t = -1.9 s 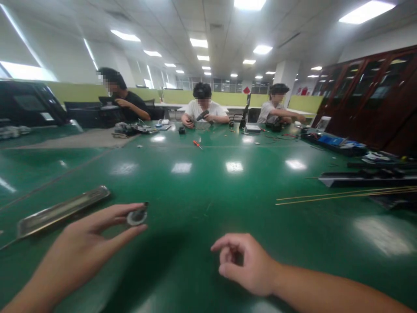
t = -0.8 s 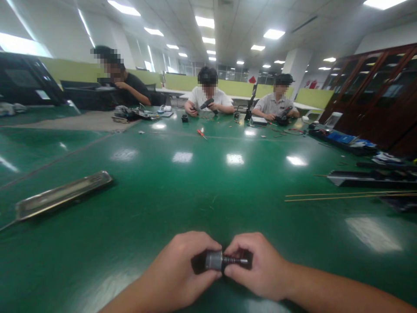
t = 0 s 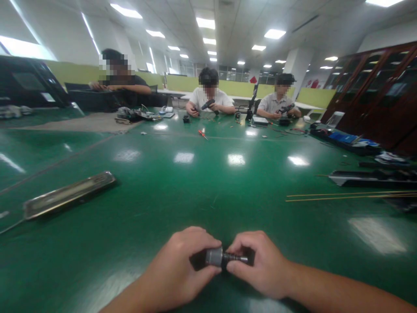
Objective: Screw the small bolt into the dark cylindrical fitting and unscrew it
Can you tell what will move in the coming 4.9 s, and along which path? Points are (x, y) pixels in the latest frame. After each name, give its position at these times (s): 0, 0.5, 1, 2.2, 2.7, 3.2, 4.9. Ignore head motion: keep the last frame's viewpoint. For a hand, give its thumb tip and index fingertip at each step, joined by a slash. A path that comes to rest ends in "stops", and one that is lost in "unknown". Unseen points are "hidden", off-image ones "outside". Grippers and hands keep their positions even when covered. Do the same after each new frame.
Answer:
dark cylindrical fitting with silver band: (212, 257) (211, 255) (208, 252) (204, 245) (203, 237) (199, 234) (7, 233)
small threaded metal bolt: (234, 257) (233, 256) (233, 252) (234, 247) (229, 245) (225, 241) (209, 244)
left hand: (215, 265)/(222, 251) (215, 264)/(222, 250) (210, 259)/(218, 245) (205, 250)/(213, 236) (200, 238)/(211, 228) (196, 238)/(211, 226) unknown
right hand: (229, 266)/(229, 265) (228, 267)/(229, 265) (230, 263)/(229, 260) (230, 254)/(231, 254) (227, 252)/(226, 249) (224, 250)/(224, 246) (208, 246)/(205, 251)

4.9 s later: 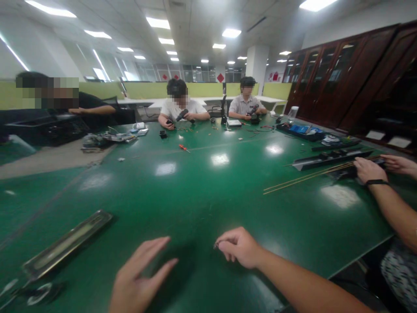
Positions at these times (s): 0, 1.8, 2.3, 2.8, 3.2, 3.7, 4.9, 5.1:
dark cylindrical fitting with silver band: (46, 291) (46, 291) (103, 279) (150, 269) (184, 262) (202, 251) (203, 268) (203, 269)
small threaded metal bolt: (217, 245) hidden hidden hidden hidden (219, 244) (223, 260) (224, 261)
right hand: (217, 246)/(214, 251) (209, 254)/(211, 256) (209, 255)/(211, 256) (209, 257)/(211, 255) (208, 264)/(207, 243) (216, 257)/(208, 240) (216, 267)/(215, 267) (218, 267)/(216, 267)

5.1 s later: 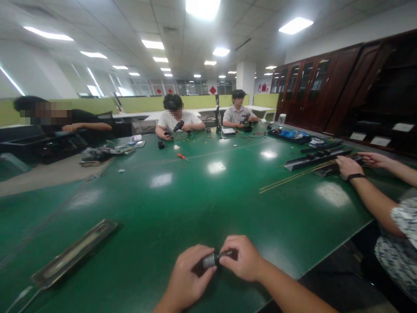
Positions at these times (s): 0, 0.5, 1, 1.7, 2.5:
small threaded metal bolt: (226, 254) (226, 250) (226, 249) (226, 246) (226, 245)
right hand: (221, 260)/(220, 260) (221, 256)/(221, 257) (222, 254)/(222, 256) (222, 251)/(223, 252) (223, 246)/(224, 247)

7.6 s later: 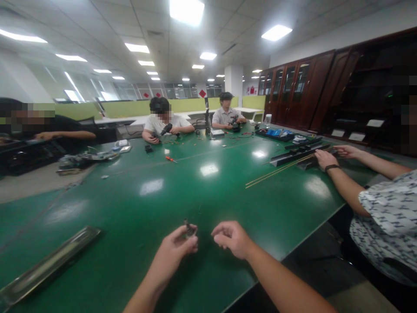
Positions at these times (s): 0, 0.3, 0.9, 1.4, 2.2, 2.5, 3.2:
dark cylindrical fitting with silver band: (190, 233) (197, 246) (201, 258) (203, 258) (201, 260) (200, 259) (197, 256)
small threaded metal bolt: (186, 223) (209, 241) (217, 251) (219, 251) (217, 253) (217, 253) (218, 249)
left hand: (197, 236)/(197, 229) (202, 253)/(205, 234) (205, 264)/(209, 249) (208, 262)/(210, 252) (205, 264)/(207, 254) (205, 262)/(207, 252) (202, 260)/(204, 249)
right hand: (212, 239)/(211, 238) (214, 255)/(211, 236) (213, 257)/(211, 254) (212, 260)/(209, 257) (212, 260)/(210, 259) (213, 260)/(211, 257) (215, 255)/(214, 253)

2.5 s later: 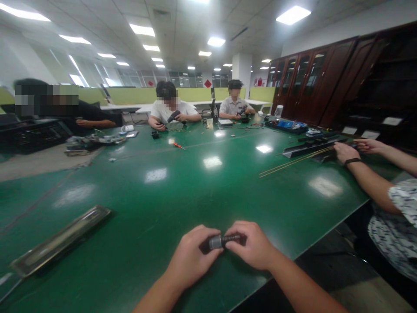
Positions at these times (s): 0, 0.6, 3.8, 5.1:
left hand: (218, 247)/(221, 237) (215, 245)/(218, 234) (193, 249)/(200, 232) unknown

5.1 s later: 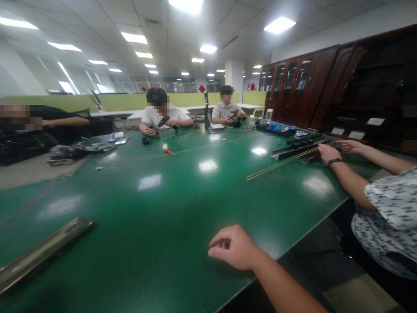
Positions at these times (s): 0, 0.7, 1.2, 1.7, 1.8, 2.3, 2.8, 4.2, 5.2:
dark cylindrical fitting with silver band: hidden hidden hidden (124, 237) (158, 232) (192, 247) (201, 256) (199, 252) (195, 250)
small threaded metal bolt: hidden hidden hidden hidden hidden (206, 239) (217, 249) (218, 245) (217, 241)
right hand: (207, 254)/(208, 251) (209, 255)/(209, 251) (208, 254)/(209, 251) (208, 255)/(209, 251) (208, 252)/(208, 245) (212, 256)/(208, 234) (211, 260)/(208, 254) (211, 252)/(211, 252) (214, 247)/(213, 247)

